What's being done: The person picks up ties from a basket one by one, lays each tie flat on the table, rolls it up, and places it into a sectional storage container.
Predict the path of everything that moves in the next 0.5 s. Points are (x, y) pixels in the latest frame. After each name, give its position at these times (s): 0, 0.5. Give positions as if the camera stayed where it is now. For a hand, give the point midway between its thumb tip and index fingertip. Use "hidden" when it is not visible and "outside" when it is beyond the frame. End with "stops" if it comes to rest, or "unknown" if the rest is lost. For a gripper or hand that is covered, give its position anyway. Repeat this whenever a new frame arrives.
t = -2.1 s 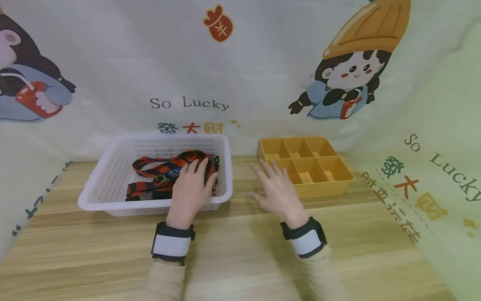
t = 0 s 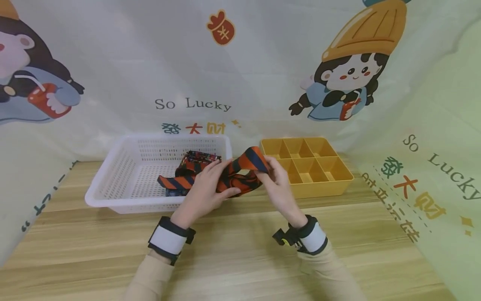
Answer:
orange and navy striped tie: (229, 174) (250, 172)
left hand: (230, 173) (221, 179)
right hand: (249, 164) (279, 154)

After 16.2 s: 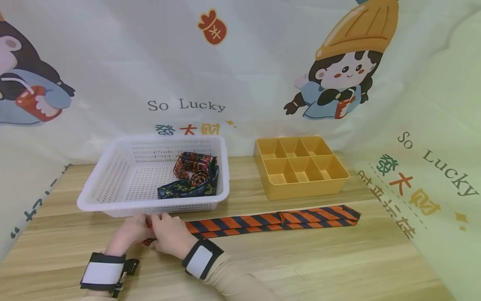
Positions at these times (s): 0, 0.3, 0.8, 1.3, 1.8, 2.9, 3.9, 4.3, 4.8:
right hand: (153, 227) (152, 227) (159, 226) (161, 227) (168, 229) (171, 224) (178, 226) (180, 228) (189, 227)

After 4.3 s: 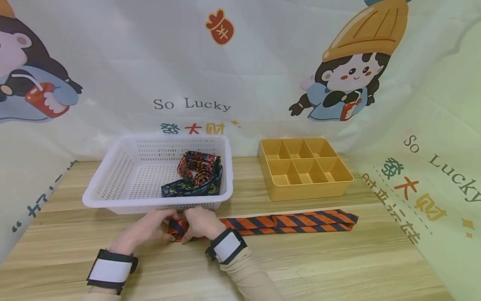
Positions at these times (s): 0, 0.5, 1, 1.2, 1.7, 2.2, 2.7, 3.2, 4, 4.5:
orange and navy striped tie: (258, 224) (259, 224) (258, 226) (258, 226) (260, 225) (263, 225) (264, 225) (265, 226) (267, 225) (278, 226)
left hand: (177, 226) (175, 227) (179, 224) (180, 223) (180, 224) (186, 223) (189, 224) stops
right hand: (183, 227) (192, 226) (183, 223) (185, 224) (193, 224) (188, 222) (189, 222) (192, 224) (196, 220) (224, 221)

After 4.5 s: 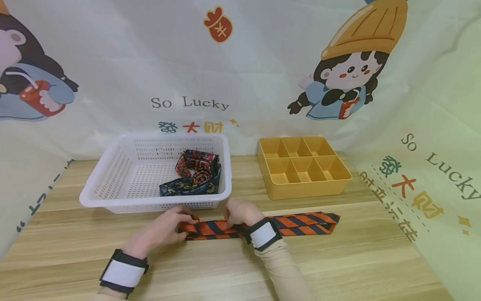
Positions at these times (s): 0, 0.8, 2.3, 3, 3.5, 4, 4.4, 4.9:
orange and navy striped tie: (277, 225) (277, 224) (267, 225) stops
left hand: (190, 223) (191, 223) (197, 224) (198, 225) (198, 223) (197, 224) (201, 223) (201, 227)
right hand: (223, 220) (223, 218) (199, 215) (207, 222) (203, 222) (207, 224) (212, 225) (207, 224)

